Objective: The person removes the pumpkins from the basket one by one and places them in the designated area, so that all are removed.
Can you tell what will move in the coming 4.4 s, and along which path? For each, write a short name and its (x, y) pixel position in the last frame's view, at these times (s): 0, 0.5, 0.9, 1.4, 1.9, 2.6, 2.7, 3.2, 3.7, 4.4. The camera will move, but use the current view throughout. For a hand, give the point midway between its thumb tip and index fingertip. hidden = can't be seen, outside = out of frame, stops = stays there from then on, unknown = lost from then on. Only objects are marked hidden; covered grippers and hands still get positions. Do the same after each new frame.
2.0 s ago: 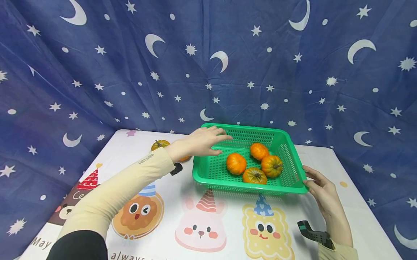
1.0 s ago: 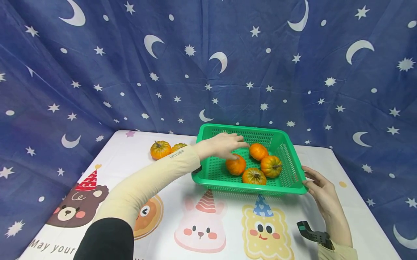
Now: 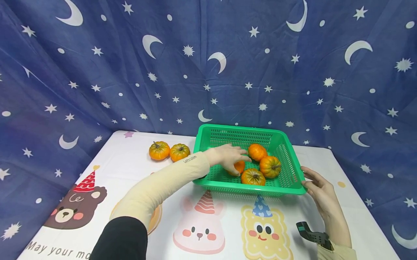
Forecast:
small orange pumpkin: (237, 165) (236, 168) (236, 169) (235, 168) (236, 163) (238, 158) (238, 158) (235, 157) (228, 157) (217, 159)
left hand: (245, 168) (241, 172) (240, 174) (238, 172) (239, 167) (242, 163) (242, 163) (240, 161) (233, 162) (222, 161)

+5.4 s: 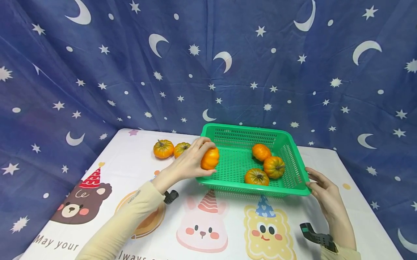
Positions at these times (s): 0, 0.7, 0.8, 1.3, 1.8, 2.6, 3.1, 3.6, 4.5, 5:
small orange pumpkin: (209, 157) (202, 157) (201, 157) (195, 156) (192, 156) (183, 155) (175, 158) (175, 161) (175, 167) (176, 169)
left hand: (215, 159) (208, 157) (207, 157) (200, 155) (196, 155) (183, 155) (175, 156) (174, 159) (175, 163) (177, 165)

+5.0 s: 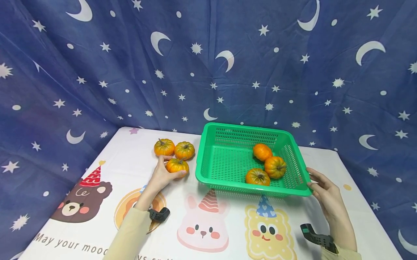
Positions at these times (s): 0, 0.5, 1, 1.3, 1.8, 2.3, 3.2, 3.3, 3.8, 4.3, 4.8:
left hand: (177, 164) (176, 167) (174, 168) (175, 167) (177, 167) (177, 166) (171, 155) (171, 154) (174, 149) (189, 144) (210, 142)

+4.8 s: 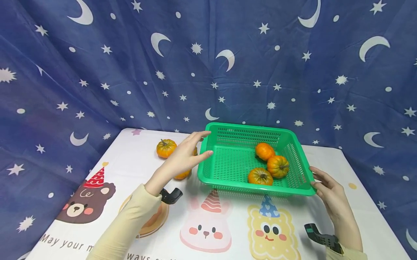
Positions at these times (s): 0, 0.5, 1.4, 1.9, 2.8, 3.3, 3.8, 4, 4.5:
left hand: (211, 142) (232, 144) (258, 149) (266, 158) (264, 175) (261, 180) (260, 180) (258, 180) (258, 175)

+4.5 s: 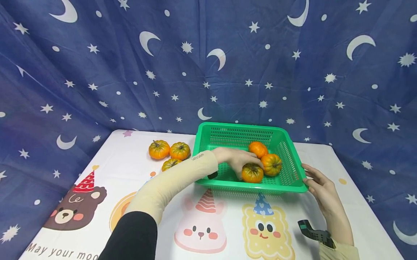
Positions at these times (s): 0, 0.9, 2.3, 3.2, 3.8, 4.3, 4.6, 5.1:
small orange pumpkin: (252, 173) (250, 161) (232, 156) (217, 156) (205, 157) (193, 159) (186, 159) (173, 160)
left hand: (251, 174) (249, 161) (232, 157) (219, 158) (207, 158) (196, 159) (188, 159) (177, 160)

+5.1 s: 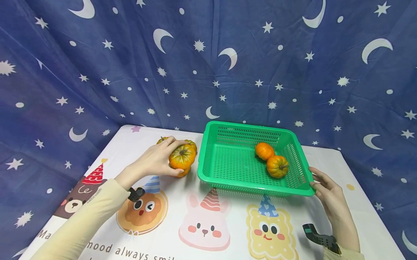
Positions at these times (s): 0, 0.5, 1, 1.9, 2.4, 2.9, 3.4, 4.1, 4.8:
small orange pumpkin: (182, 157) (174, 159) (167, 160) (158, 162) stops
left hand: (185, 157) (176, 159) (169, 161) (160, 162) (158, 162) (159, 162) (158, 163) (158, 161) (160, 155)

